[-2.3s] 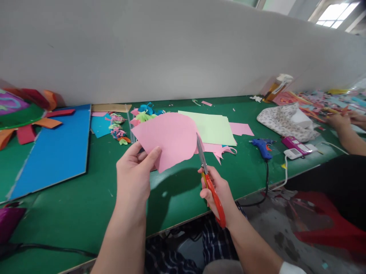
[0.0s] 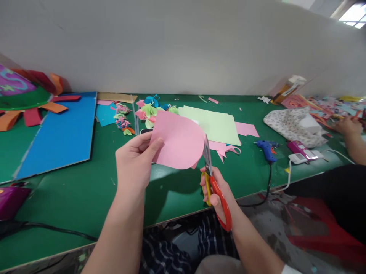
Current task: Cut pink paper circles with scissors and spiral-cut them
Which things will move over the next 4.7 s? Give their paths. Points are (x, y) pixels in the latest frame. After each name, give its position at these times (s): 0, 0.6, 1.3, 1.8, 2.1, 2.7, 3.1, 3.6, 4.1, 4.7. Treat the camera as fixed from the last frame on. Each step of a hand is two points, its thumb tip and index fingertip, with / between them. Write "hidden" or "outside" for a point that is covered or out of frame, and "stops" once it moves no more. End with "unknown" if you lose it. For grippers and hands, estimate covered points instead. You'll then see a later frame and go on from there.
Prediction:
large pink paper circle: (178, 141) (183, 144) (179, 145) (175, 147) (180, 150) (180, 150) (178, 152) (180, 148) (180, 138) (186, 140)
left hand: (164, 138)/(156, 133) (170, 142)/(162, 134) (166, 140)/(157, 129) (161, 138)/(152, 126) (169, 143)/(161, 130) (167, 142)/(161, 130) (167, 142)/(160, 130) (162, 133)/(161, 130) (188, 147)/(182, 144) (195, 149)/(191, 146)
right hand: (216, 201)/(200, 171) (219, 195)/(203, 168) (212, 199)/(204, 176) (216, 207)/(201, 178) (222, 206)/(201, 173) (218, 202)/(202, 176) (216, 204)/(204, 179) (218, 195)/(207, 178) (216, 199)/(201, 167) (218, 190)/(203, 167)

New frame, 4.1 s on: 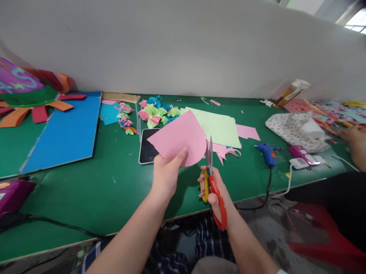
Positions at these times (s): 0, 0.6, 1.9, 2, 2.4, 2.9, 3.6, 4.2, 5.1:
large pink paper circle: (181, 139) (186, 141) (179, 139) (183, 140) (191, 146) (191, 147) (189, 147) (188, 146) (186, 142)
left hand: (188, 148)/(182, 145) (195, 151)/(191, 148) (190, 150)/(184, 144) (192, 151)/(186, 146) (199, 157)/(193, 152) (199, 157)/(193, 153) (197, 158)/(191, 153) (194, 156)/(189, 151) (186, 150)/(179, 145)
right hand: (214, 201)/(200, 168) (215, 192)/(203, 169) (208, 195)/(203, 174) (212, 199)/(203, 171) (217, 198)/(204, 168) (217, 197)/(205, 171) (219, 198)/(205, 170) (219, 198)/(205, 172) (214, 197)/(205, 175)

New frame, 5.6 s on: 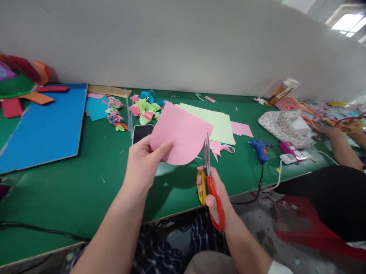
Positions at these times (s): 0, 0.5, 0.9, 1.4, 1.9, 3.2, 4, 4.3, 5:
large pink paper circle: (181, 135) (187, 140) (183, 139) (170, 138) (174, 136) (184, 137) (179, 130) (184, 132) (191, 139)
left hand: (175, 141)/(168, 143) (182, 148)/(177, 147) (177, 145)/(171, 139) (160, 132)/(156, 130) (189, 147)/(182, 147) (192, 154)/(184, 159) (178, 144)/(171, 146) (177, 145)/(173, 146) (188, 151)/(184, 150)
right hand: (211, 204)/(197, 170) (216, 195)/(201, 168) (214, 194)/(200, 170) (202, 199)/(194, 178) (204, 203)/(192, 171) (213, 192)/(200, 170) (203, 194)/(198, 173) (210, 200)/(197, 169) (216, 191)/(201, 166)

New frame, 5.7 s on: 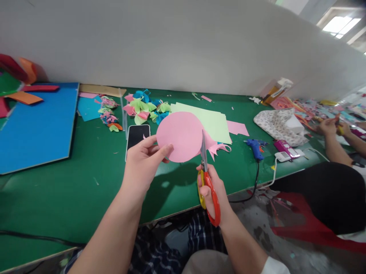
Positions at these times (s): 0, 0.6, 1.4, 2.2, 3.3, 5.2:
large pink paper circle: (180, 137) (181, 142) (182, 145) (183, 152) (147, 136) (161, 152)
red and yellow scissors: (206, 173) (206, 175) (208, 172) (207, 172) (190, 137) (180, 139)
left hand: (174, 145)/(169, 140) (177, 147)/(171, 144) (178, 147)/(171, 137) (178, 150)/(171, 140) (144, 138)/(133, 132) (180, 172)/(182, 165)
right hand: (203, 175)/(197, 170) (207, 200)/(194, 166) (210, 190)/(198, 169) (208, 192)/(196, 163) (185, 143)/(187, 135) (181, 145)/(179, 137)

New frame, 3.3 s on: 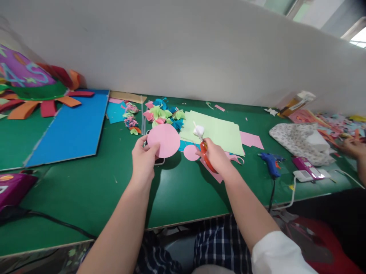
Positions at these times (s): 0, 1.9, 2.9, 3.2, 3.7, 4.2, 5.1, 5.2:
large pink paper circle: (164, 141) (178, 159) (183, 162) (178, 166) (178, 168) (178, 167) (180, 152) (180, 152)
red and yellow scissors: (203, 145) (193, 146) (196, 144) stops
small pink paper circle: (192, 152) hidden hidden hidden (182, 158) (180, 164) (183, 151) (182, 151)
left hand: (161, 143)/(152, 136) (195, 181)/(196, 174) (187, 173)/(187, 157) (183, 187)/(180, 166) (182, 186)/(177, 169) (182, 183)/(178, 170) (184, 152)/(178, 151) (185, 152)/(180, 151)
right hand: (198, 151)/(200, 143) (193, 152)/(192, 144) unknown

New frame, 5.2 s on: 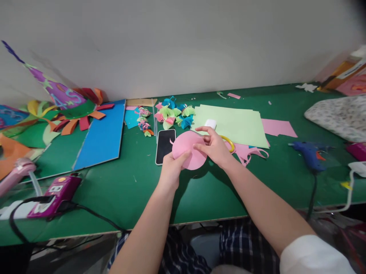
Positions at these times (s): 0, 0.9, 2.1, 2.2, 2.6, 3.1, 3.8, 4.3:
large pink paper circle: (190, 150) (153, 135) (157, 136) (157, 136) (151, 136) (152, 136) (158, 137) (159, 137)
red and yellow scissors: (226, 142) (208, 142) (207, 136) (203, 139) (190, 151) (190, 154) (189, 158) (189, 158)
small pink paper circle: (191, 148) (150, 136) (154, 136) (154, 136) (148, 135) (148, 135) (155, 136) (157, 136)
left hand: (193, 150)/(189, 149) (153, 134)/(147, 132) (156, 134)/(152, 133) (157, 134)/(153, 133) (152, 134)/(146, 132) (154, 134)/(149, 135) (159, 135)/(156, 136) (162, 135)/(157, 136)
right hand: (194, 145)/(194, 131) (215, 148)/(210, 138) (194, 148)/(201, 127) (192, 151)/(196, 131) (188, 161)/(180, 145) (184, 170)/(181, 148) (178, 177)/(181, 153) (179, 176)/(182, 154)

